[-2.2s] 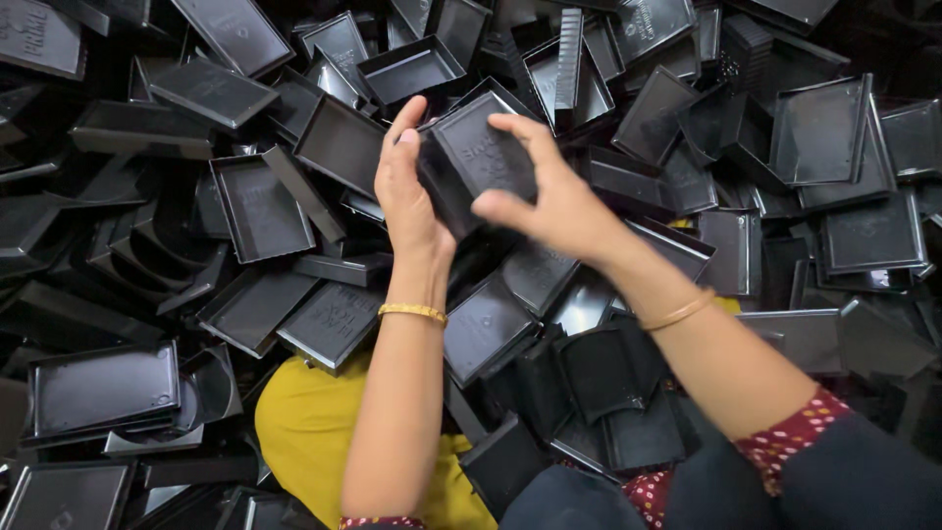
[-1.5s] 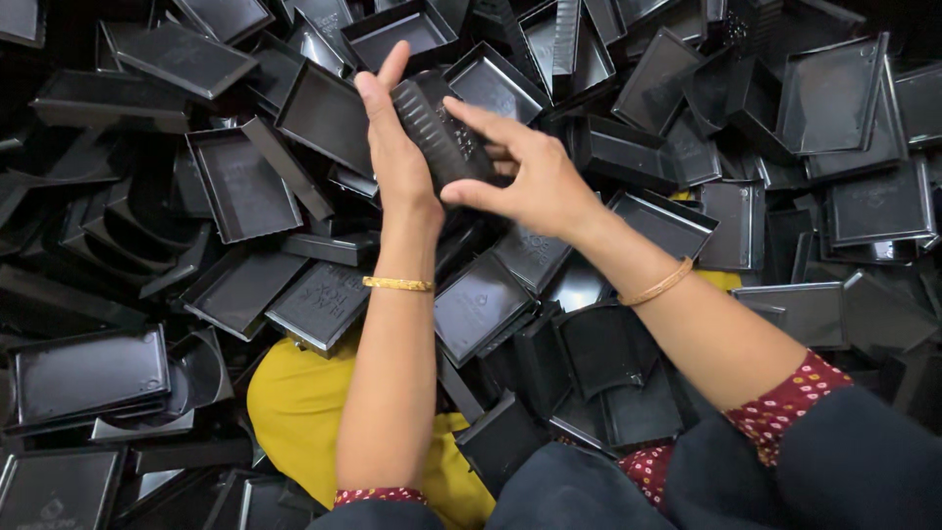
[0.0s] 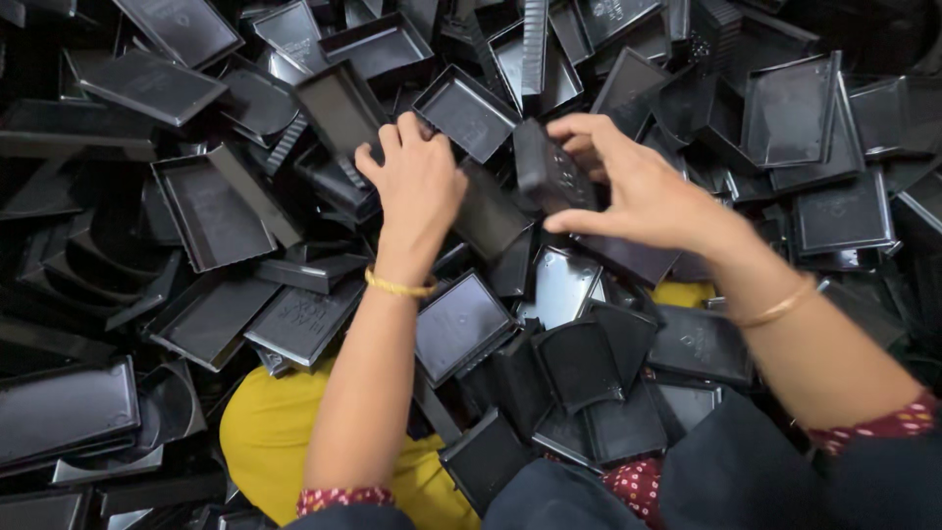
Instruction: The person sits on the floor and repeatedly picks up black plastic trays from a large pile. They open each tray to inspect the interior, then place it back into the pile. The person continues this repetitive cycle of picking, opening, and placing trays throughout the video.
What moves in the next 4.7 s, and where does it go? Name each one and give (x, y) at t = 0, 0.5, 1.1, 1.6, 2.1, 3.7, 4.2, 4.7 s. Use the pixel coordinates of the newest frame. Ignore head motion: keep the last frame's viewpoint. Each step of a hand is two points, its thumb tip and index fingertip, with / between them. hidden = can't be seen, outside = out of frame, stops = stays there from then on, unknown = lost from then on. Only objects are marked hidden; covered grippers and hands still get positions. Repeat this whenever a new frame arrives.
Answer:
black ribbed plastic lid: (552, 169) (463, 170) (457, 168) (450, 169) hidden hidden hidden hidden
black plastic tray: (346, 115) (429, 182) hidden hidden hidden hidden hidden hidden
black ribbed plastic tray: hidden (326, 114) (326, 114) (326, 114) (356, 125) (428, 167) hidden hidden
black ribbed plastic tray: hidden hidden hidden hidden hidden hidden (406, 154) (294, 110)
left hand: (453, 162)/(444, 148) (388, 103)/(415, 86) (355, 102)/(417, 83) (356, 85)/(409, 125) (319, 106)/(255, 47) (325, 87)/(393, 130) (429, 128)/(414, 123) (231, 84)/(264, 48)
right hand: (547, 234)/(547, 140) (473, 214)/(491, 121) (461, 218)/(482, 120) (476, 208)/(497, 180) (677, 66)/(685, 21) (456, 223)/(480, 181) (675, 44)/(687, 14) (471, 174)/(470, 132)

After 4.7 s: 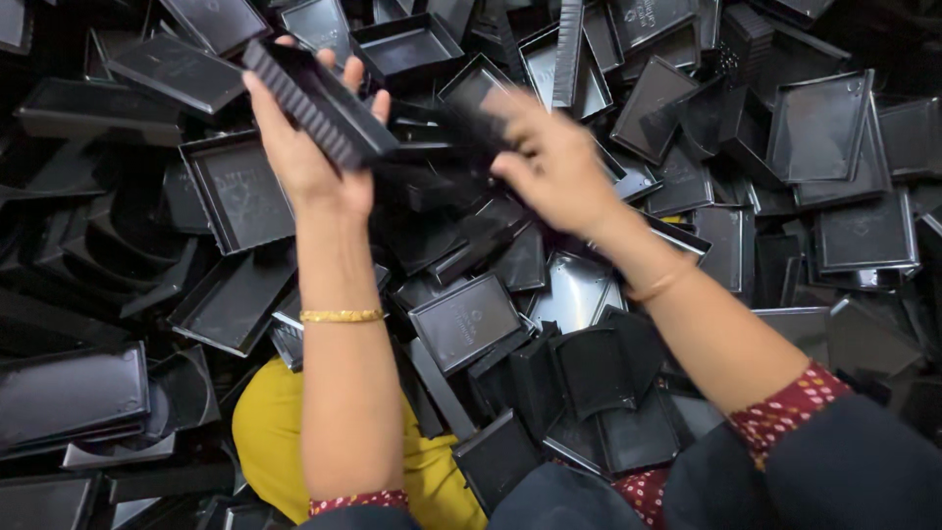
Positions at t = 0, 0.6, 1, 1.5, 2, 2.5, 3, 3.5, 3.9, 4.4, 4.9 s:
black ribbed plastic tray: (321, 103) (430, 133) (456, 128) (458, 153) hidden hidden hidden hidden hidden hidden hidden
black ribbed plastic case: hidden hidden hidden hidden hidden (549, 101) (463, 149) (455, 190) (455, 95) (411, 151) (447, 144)
left hand: (261, 74)/(294, 39) (379, 82)/(429, 63) (407, 88)/(450, 66) (381, 76)/(417, 110) (416, 143)/(388, 133) (429, 135)/(449, 95) (406, 116)/(423, 102) (405, 110)/(423, 95) (403, 95)/(434, 49) (336, 102)/(382, 75) (265, 61)/(307, 92)
right hand: (493, 175)/(495, 132) (486, 158)/(512, 85) (478, 167)/(501, 95) (481, 187)/(489, 154) unknown

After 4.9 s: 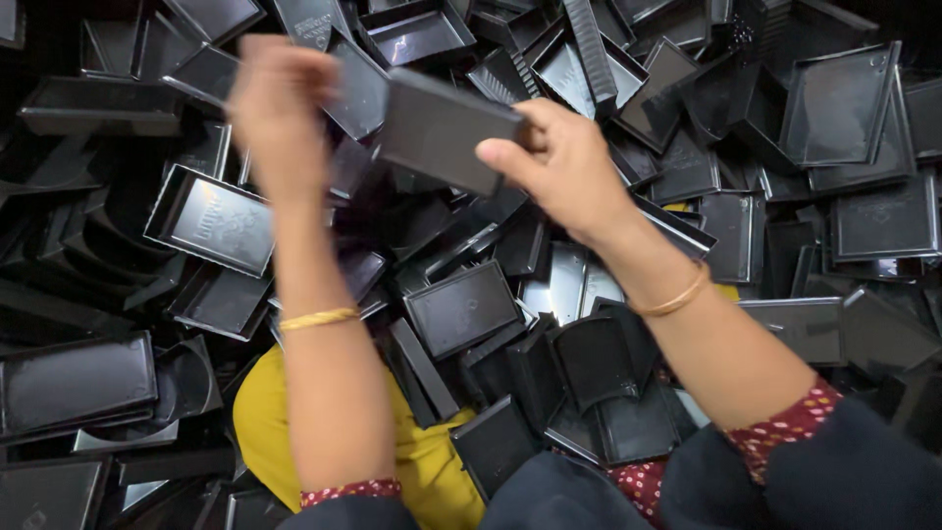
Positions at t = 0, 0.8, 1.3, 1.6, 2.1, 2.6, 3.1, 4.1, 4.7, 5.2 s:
black ribbed plastic case: (446, 132) (539, 117) hidden hidden hidden hidden hidden hidden hidden hidden
black plastic tray: (206, 77) (206, 77) (252, 92) (356, 98) (301, 112) (448, 145) (410, 141) (484, 171) (423, 148) (428, 151)
black ribbed plastic lid: hidden hidden hidden hidden hidden hidden hidden hidden (457, 140) (474, 107)
left hand: (258, 52)/(303, 82) (247, 75)/(246, 77) (354, 85)/(317, 68) (353, 113)/(314, 53) (259, 81)/(301, 51) (407, 93)/(466, 64) (358, 88)/(412, 61) (466, 96)/(520, 110) (387, 96)/(428, 62) (397, 87)/(438, 49)
right hand: (507, 147)/(509, 123) (612, 103)/(613, 108) unknown

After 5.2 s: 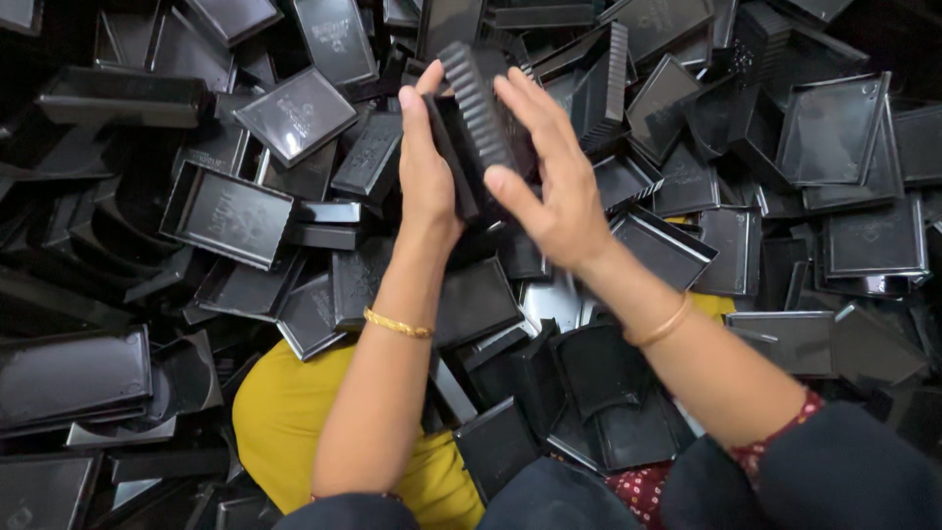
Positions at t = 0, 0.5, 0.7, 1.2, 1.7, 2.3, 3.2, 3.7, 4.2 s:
black ribbed plastic lid: (486, 118) (469, 137) (466, 138) (459, 164) hidden hidden hidden hidden hidden
black plastic tray: hidden hidden hidden hidden (404, 131) (435, 153) (477, 152) (476, 151) hidden
black plastic lid: hidden hidden hidden hidden hidden (496, 129) (495, 144) (473, 169) hidden
black ribbed plastic tray: hidden hidden hidden hidden hidden hidden (392, 132) (407, 130) (417, 129)
left hand: (407, 95)/(447, 61) (401, 87)/(445, 50) (397, 95)/(439, 56) (404, 63)/(389, 124) (416, 150)/(381, 116) (405, 82)/(427, 63) (439, 94)/(476, 78) (411, 70)/(409, 116) (424, 182)/(413, 149)
right hand: (483, 185)/(496, 98) (478, 191)/(491, 107) (478, 195)/(491, 111) (487, 184)/(492, 146) (559, 109)/(585, 84) (551, 116)/(511, 140) (499, 177)/(520, 105) (498, 189)/(504, 155) (610, 112)/(611, 92)

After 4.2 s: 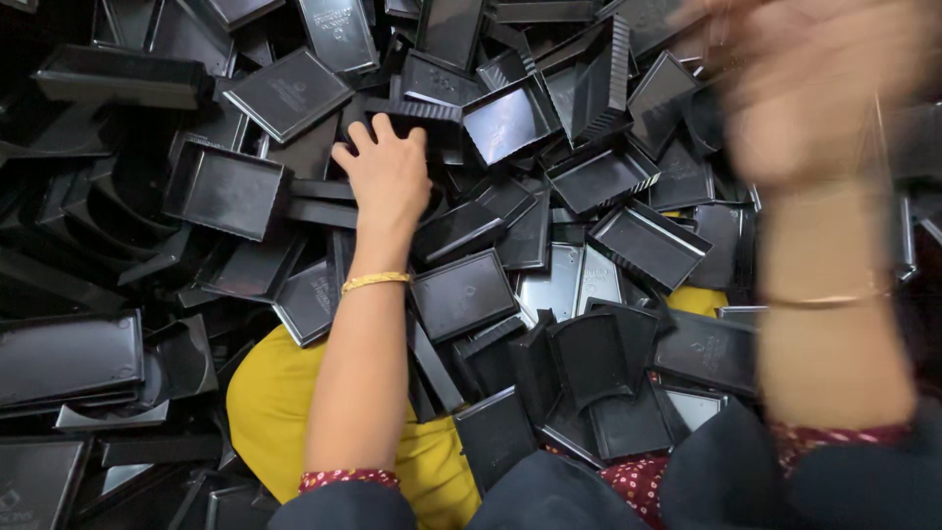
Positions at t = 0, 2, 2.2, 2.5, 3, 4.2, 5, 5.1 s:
black plastic tray: hidden (432, 161) (433, 156) (418, 131) (402, 131) (439, 136) hidden hidden
black ribbed plastic lid: hidden (514, 213) (514, 213) (527, 228) (515, 78) (457, 129) hidden hidden
left hand: (421, 178)/(411, 145) (422, 124)/(415, 118) (420, 135)/(411, 119) (385, 94)/(382, 70) (318, 88)/(371, 64) (383, 86)/(422, 48) (430, 124)/(410, 93) (418, 118)/(404, 104)

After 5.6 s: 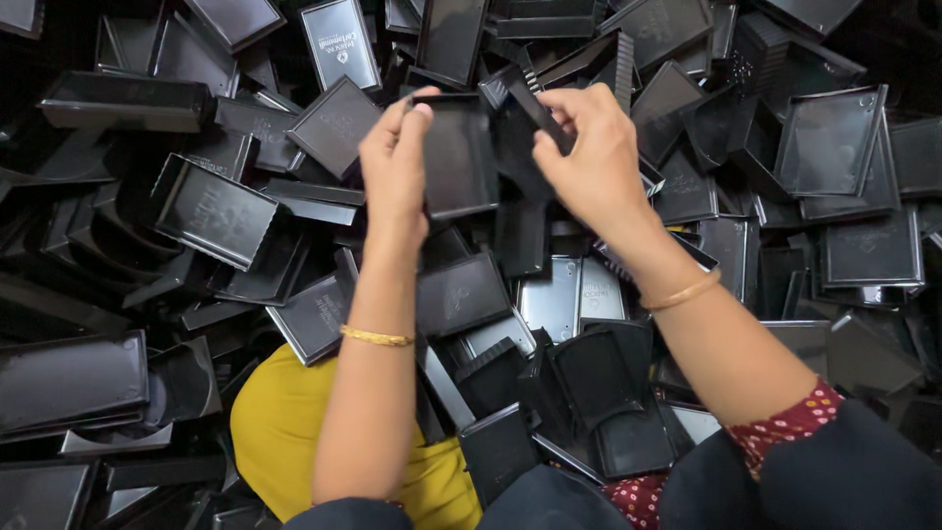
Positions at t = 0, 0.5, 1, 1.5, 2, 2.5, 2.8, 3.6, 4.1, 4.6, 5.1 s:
black plastic tray: (456, 155) (444, 172) (443, 192) (451, 182) hidden hidden hidden hidden hidden hidden hidden
black ribbed plastic lid: (527, 118) (480, 139) (451, 195) (451, 188) hidden hidden hidden hidden hidden hidden hidden
black embossed plastic tray: (461, 293) (461, 293) (461, 293) (461, 293) (469, 300) (442, 144) (468, 178) (461, 165) (477, 171) hidden hidden
black ribbed plastic lid: (602, 97) (602, 97) (602, 97) (602, 97) (602, 97) (520, 191) (550, 78) (468, 161) (476, 176) hidden hidden
black ribbed plastic tray: hidden hidden hidden hidden hidden hidden hidden (372, 273) (375, 268) (378, 264) (375, 141)
black plastic lid: hidden hidden hidden hidden (520, 227) (520, 227) (520, 227) (520, 227) (520, 227) (520, 227) (505, 207)
left hand: (427, 111)/(436, 91) (390, 102)/(448, 90) (371, 101)/(432, 139) (343, 105)/(403, 150) (497, 282)/(509, 260) (398, 109)/(448, 94) (410, 116)/(455, 125) (401, 108)/(455, 83) (411, 79)/(412, 122) (375, 233)/(341, 202) (305, 102)/(362, 83)
right hand: (535, 146)/(538, 107) (473, 208)/(500, 117) (482, 231)/(450, 192) (487, 222)/(495, 182) (766, 19)/outside (559, 164)/(557, 166) (572, 120)/(587, 70) (480, 220)/(485, 142) (494, 199)/(502, 157) (680, 84)/(707, 34) (494, 253)/(505, 182)

